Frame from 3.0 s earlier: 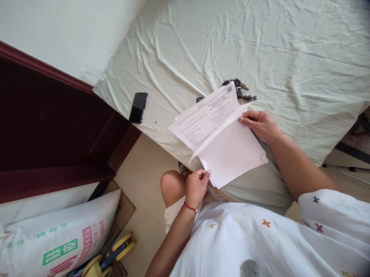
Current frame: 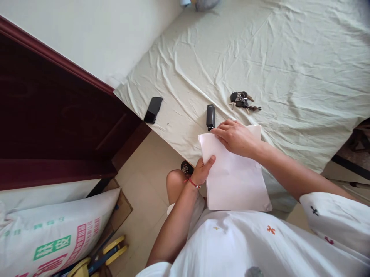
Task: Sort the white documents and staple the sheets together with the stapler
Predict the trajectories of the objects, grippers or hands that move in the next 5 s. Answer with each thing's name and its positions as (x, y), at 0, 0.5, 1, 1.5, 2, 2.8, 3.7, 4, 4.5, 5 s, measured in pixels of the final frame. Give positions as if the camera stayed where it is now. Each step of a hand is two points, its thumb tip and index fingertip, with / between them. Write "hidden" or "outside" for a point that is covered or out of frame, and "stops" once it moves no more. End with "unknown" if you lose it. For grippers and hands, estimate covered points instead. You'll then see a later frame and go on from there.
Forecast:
stack of white paper documents: (234, 169) (234, 169) (234, 169) (234, 169) (233, 168) (235, 169) (235, 166) (239, 167) (241, 167) (244, 163)
left hand: (214, 156)/(220, 155) (213, 152)/(218, 151) (213, 149)/(218, 149) (213, 150)/(218, 149) (213, 148)/(217, 147) (212, 148)/(217, 148) (205, 137)/(204, 130) (209, 132)/(210, 134) (206, 134)/(202, 130) unknown
right hand: (217, 135)/(210, 134) (214, 135)/(208, 136) (211, 134)/(203, 134) (208, 134)/(201, 135) (206, 131)/(203, 135) (207, 133)/(205, 136) (244, 139)/(242, 141) (248, 136)/(245, 137) (251, 132)/(257, 137) (248, 128)/(251, 132)

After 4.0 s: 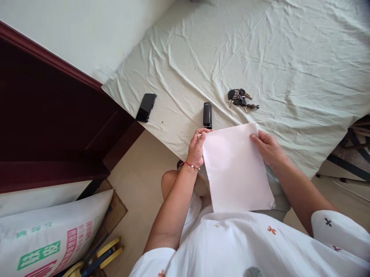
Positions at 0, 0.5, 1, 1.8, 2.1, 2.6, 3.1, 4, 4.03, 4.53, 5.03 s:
stack of white paper documents: (237, 168) (239, 167) (242, 163) (241, 162) (242, 160) (242, 164) (208, 132) (208, 137) (208, 137) (212, 133) (210, 137)
left hand: (207, 132)/(207, 133) (203, 133)/(198, 129) unknown
right hand: (246, 136)/(243, 136) (249, 131)/(255, 136) (246, 127)/(249, 131) (246, 125)/(247, 130) (247, 126)/(246, 130) (257, 130)/(254, 130) (229, 122)/(231, 119) (248, 111)/(251, 110) (248, 111)/(251, 110) (235, 120)/(236, 117) (229, 123)/(229, 124)

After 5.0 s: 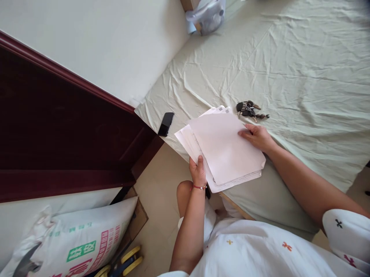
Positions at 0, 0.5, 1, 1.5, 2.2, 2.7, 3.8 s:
right hand: (239, 133)/(239, 134) (244, 128)/(245, 129) unknown

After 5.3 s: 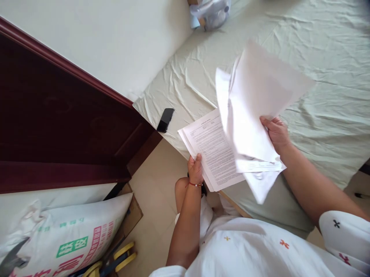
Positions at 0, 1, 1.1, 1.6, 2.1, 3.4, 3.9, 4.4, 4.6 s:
stack of white paper documents: (234, 138) (228, 146) (228, 146) (232, 136) (238, 137) (230, 143) (227, 144) (242, 139) (236, 143)
right hand: (259, 118)/(259, 118) (240, 133)/(239, 130) (241, 133)/(239, 129) (251, 123)/(253, 121) (257, 118)/(255, 117) (243, 130)/(242, 128) (241, 133)/(242, 131) (267, 128)/(269, 129) (255, 134)/(260, 137)

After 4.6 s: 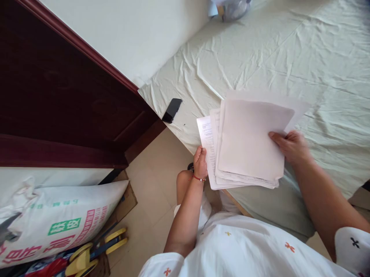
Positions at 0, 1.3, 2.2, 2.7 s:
stack of white paper documents: (246, 142) (242, 143) (242, 145) (255, 139)
right hand: (267, 135)/(270, 138) (264, 133)/(264, 133) (288, 125)/(289, 123) (283, 129)/(282, 125)

